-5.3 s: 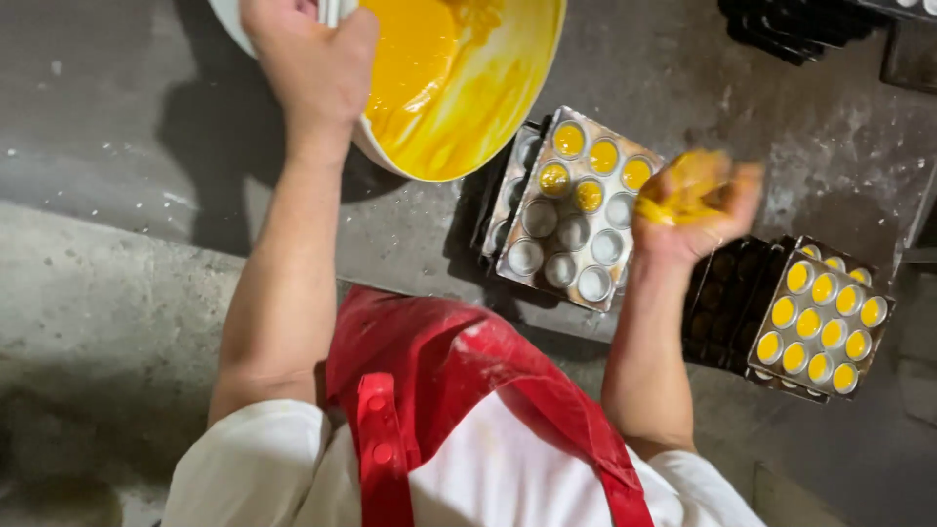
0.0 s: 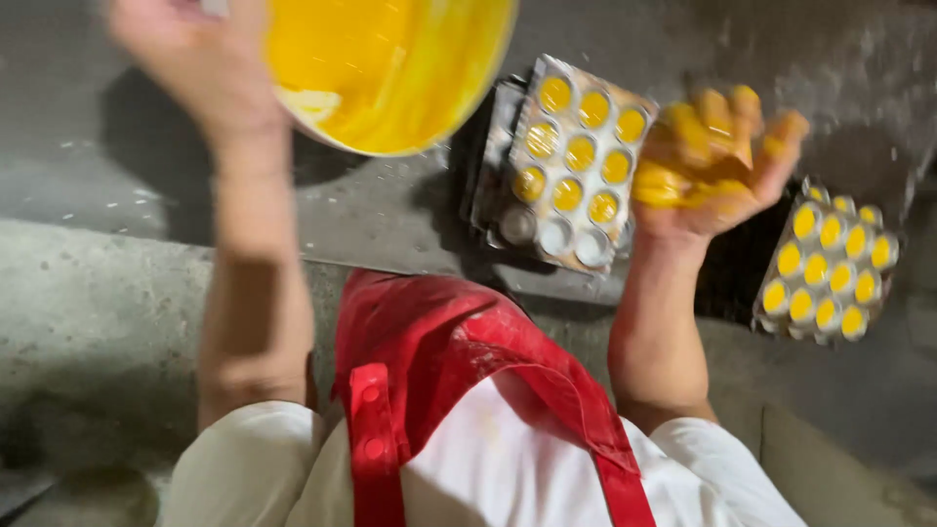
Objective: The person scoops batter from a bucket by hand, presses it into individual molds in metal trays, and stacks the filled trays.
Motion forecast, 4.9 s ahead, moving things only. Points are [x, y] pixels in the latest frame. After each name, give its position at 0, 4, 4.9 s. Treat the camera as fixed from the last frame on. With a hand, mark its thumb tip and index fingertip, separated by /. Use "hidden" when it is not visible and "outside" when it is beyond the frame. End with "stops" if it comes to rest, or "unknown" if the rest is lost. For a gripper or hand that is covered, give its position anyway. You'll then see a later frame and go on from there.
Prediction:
white plastic batter bucket: [366, 51] [345, 45] outside
metal twelve-mold tray: [574, 167] [574, 167] [657, 233]
right hand: [772, 139]/[739, 163] [737, 210]/[692, 211] [651, 283]/[657, 267]

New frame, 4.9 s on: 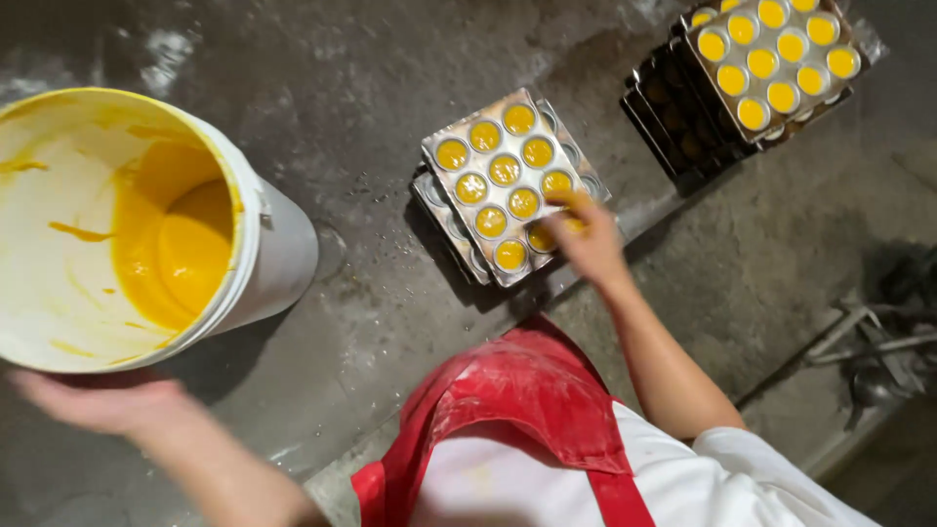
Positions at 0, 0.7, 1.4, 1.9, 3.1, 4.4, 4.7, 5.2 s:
white plastic batter bucket: [154, 234] [183, 238] [183, 238] [183, 238] [183, 238] [183, 238] [183, 238] [184, 193]
metal twelve-mold tray: [512, 186] [505, 208] [781, 83] [781, 83] [801, 86] [586, 60] stops
stack of batter-filled metal trays: [744, 85] [744, 85] [744, 85] [744, 85] [744, 118] [544, 56] stops
left hand: [30, 379]/[39, 313] [462, 253]/[451, 234] [681, 169]/[673, 162] [636, 240]/[623, 229] [631, 177]/[640, 180] [616, 98]/[601, 86] [190, 315]/[144, 317] [54, 300]/[22, 274]
right hand: [549, 224]/[548, 204] [586, 204]/[577, 191] [859, 127]/[864, 108] [748, 209]/[740, 204] [780, 243]/[771, 238] [771, 154]/[758, 152] [702, 107]/[669, 105] [256, 177]/[223, 162]

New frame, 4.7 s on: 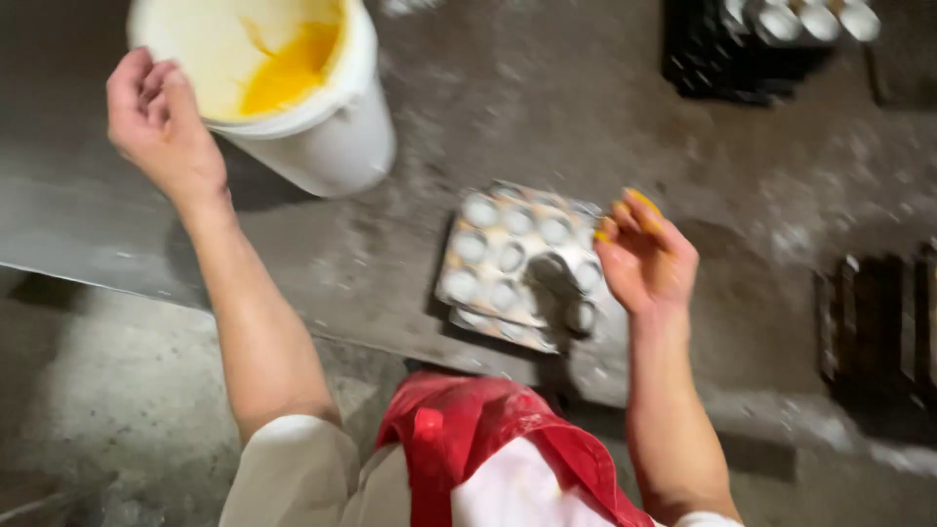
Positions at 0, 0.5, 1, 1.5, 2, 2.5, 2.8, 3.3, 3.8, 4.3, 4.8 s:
white plastic batter bucket: [278, 81] [294, 65] [319, 87] [327, 68] [303, 97] [325, 84] [329, 70] [308, 105] [326, 93] [321, 82] [295, 102]
left hand: [178, 75]/[152, 55] [150, 50]/[149, 24] [176, 35]/outside [196, 35]/outside [218, 33]/[196, 24] [194, 34]/[178, 34] [209, 35]/outside [230, 45]/[209, 34] [215, 48]/[195, 41] [206, 43]/[167, 4] [204, 60]/[179, 29]
right hand: [653, 215]/[630, 199] [287, 29]/[285, 16] [365, 135]/[339, 113] [326, 74]/[339, 83] [323, 30]/[319, 48] outside/[427, 31] [319, 37]/[336, 53] [321, 35]/[316, 63] [465, 4]/[463, 33] [323, 124]/[340, 137] [427, 32]/[421, 33]

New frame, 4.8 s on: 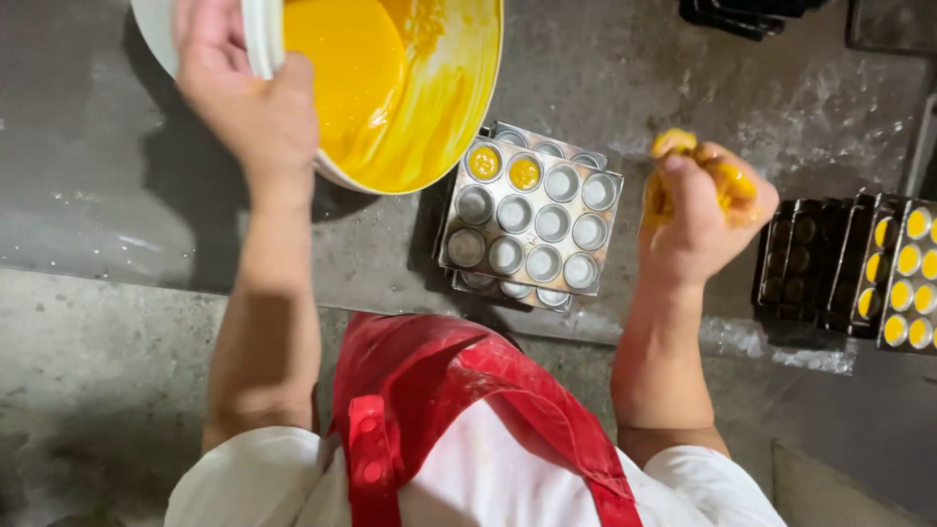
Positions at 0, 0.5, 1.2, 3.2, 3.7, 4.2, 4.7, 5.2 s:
white plastic batter bucket: [337, 73] [370, 82] [328, 79] [407, 88] [373, 92] [410, 99] [413, 94] [377, 104]
left hand: [284, 56]/outside [324, 77]/outside [307, 71]/outside [367, 75]/[341, 25] [367, 66]/[336, 34] [339, 43]/[307, 49] [380, 80]/[357, 26] [338, 51]/[301, 42]
right hand: [674, 169]/[674, 175] [611, 95]/[592, 109] [630, 166]/[631, 177] [555, 70]/[530, 89] [503, 150]/[482, 169] [629, 158]/[632, 171] [440, 92]/[448, 109] [640, 191]/[643, 203]

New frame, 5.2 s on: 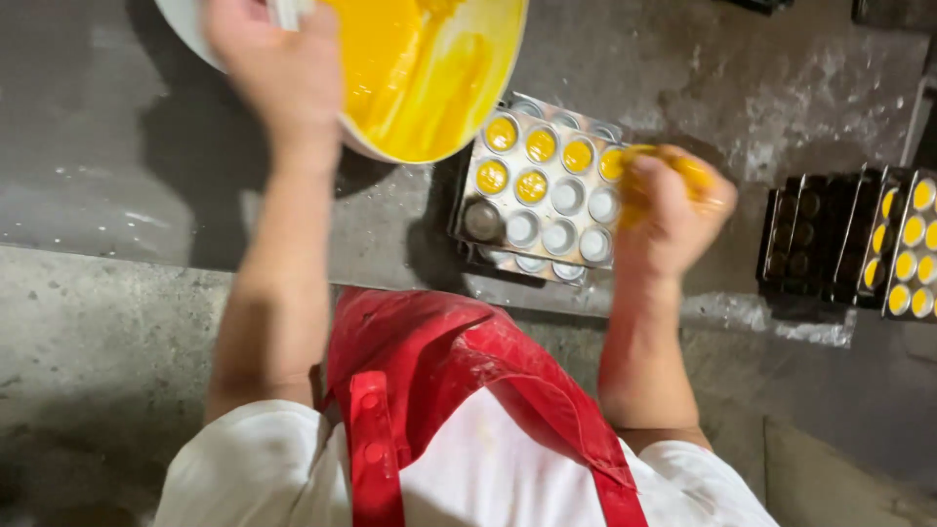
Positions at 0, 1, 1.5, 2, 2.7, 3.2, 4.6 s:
white plastic batter bucket: [366, 62] [406, 58] [408, 60] [411, 63] [388, 43] [442, 47] [413, 47]
left hand: [324, 1]/outside [372, 16]/outside unknown
right hand: [642, 158]/[646, 171] [421, 111]/[426, 132] [723, 184]/[729, 188] [751, 115]/[709, 114] [600, 134]/[604, 164] [732, 116]/[690, 141] [659, 90]/[625, 117]

